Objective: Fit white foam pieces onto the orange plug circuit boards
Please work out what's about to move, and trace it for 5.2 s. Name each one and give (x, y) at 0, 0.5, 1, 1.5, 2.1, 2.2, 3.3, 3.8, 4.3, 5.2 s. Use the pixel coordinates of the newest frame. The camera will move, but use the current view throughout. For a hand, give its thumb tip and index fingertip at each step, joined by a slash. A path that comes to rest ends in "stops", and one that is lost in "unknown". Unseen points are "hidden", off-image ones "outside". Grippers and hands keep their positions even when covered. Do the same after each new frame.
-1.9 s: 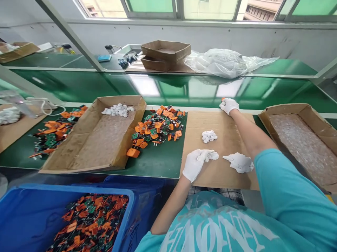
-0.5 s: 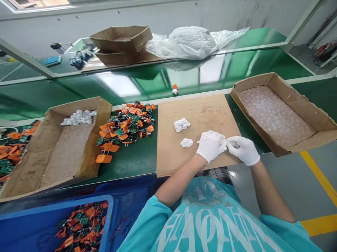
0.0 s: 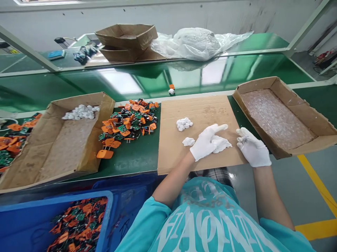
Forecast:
orange plug circuit board: hidden hidden (150, 125) (181, 155) (209, 151) (208, 150) (188, 147) (186, 152) (185, 150) (188, 154)
left hand: (219, 139)/(225, 127) (149, 139)/(150, 130) (149, 129)/(151, 123) (178, 156)/(183, 150) (208, 154)/(213, 149) (208, 153)/(212, 149) (183, 145)/(187, 138) (185, 156)/(184, 147) (180, 147)/(183, 144) (188, 153)/(183, 150)
right hand: (247, 134)/(241, 129) (241, 132)/(242, 126) (241, 130)/(238, 126) (234, 142)/(231, 136) (229, 145)/(229, 145) (230, 144)/(230, 144) (238, 138)/(237, 135) (192, 151)/(188, 147) unknown

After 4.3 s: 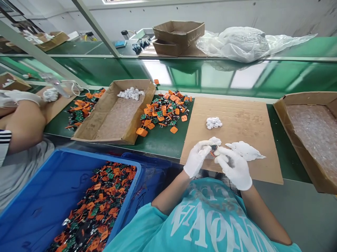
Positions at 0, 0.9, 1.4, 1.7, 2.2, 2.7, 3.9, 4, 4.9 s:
orange plug circuit board: (214, 150) (217, 156) (216, 157) (215, 159) (215, 157) (216, 156) (219, 145) (220, 145) (216, 145)
left hand: (212, 146)/(212, 144) (220, 154)/(212, 150) (215, 150)/(213, 147) (216, 152)/(212, 148) (217, 154)/(212, 147) (218, 151)/(219, 143) (216, 148)/(219, 157) (216, 147)/(218, 162) (222, 154)/(222, 156)

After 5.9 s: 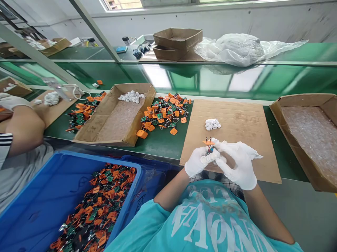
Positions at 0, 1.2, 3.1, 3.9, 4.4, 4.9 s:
left hand: (219, 154)/(219, 157) (209, 148)/(211, 164) (209, 148)/(210, 163) (212, 150)/(213, 164) (218, 152)/(218, 152) (206, 148)/(209, 164)
right hand: (217, 158)/(216, 147) (213, 156)/(214, 155) unknown

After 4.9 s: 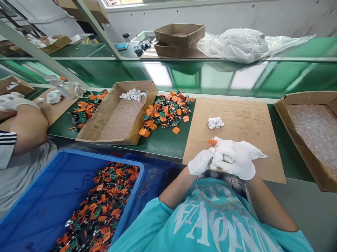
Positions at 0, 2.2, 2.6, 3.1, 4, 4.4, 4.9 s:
orange plug circuit board: (212, 143) (161, 84) stops
left hand: (211, 148)/(212, 164) (207, 136)/(211, 136) (250, 163)/(256, 147) (251, 163)/(256, 148) (253, 163)/(255, 148) (253, 166)/(259, 147) (207, 140)/(206, 127)
right hand: (215, 160)/(213, 153) (244, 108)/(244, 101) (259, 162)/(258, 155) (256, 158)/(258, 157) (277, 161)/(275, 154) (284, 161)/(277, 155) (278, 159)/(283, 149)

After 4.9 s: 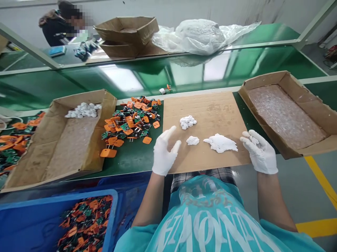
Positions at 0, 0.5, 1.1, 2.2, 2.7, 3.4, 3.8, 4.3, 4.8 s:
orange plug circuit board: (147, 139) (147, 139) (147, 139) (147, 137) (148, 140) (185, 144) (192, 148) (193, 153) (192, 148)
left hand: (180, 141)/(175, 128) (209, 149)/(212, 136) (229, 149)/(234, 140) (150, 138)/(146, 129) (155, 139)/(145, 132) (180, 139)/(186, 130) (186, 142)/(193, 133) (191, 150)/(192, 138) (190, 149)/(192, 138)
right hand: (247, 142)/(250, 131) (233, 151)/(235, 143) (243, 147)/(244, 144) (241, 134)/(247, 124) unknown

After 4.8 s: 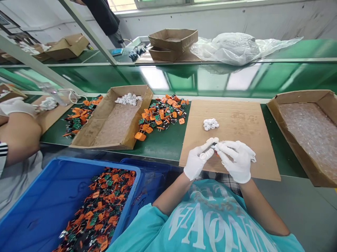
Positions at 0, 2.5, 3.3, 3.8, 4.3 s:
orange plug circuit board: (215, 148) (202, 151) (203, 149) (202, 147) (200, 148)
right hand: (220, 149)/(216, 146) (213, 152)/(216, 143) (212, 157)/(209, 148) (209, 156)/(210, 151) (206, 161)/(204, 149)

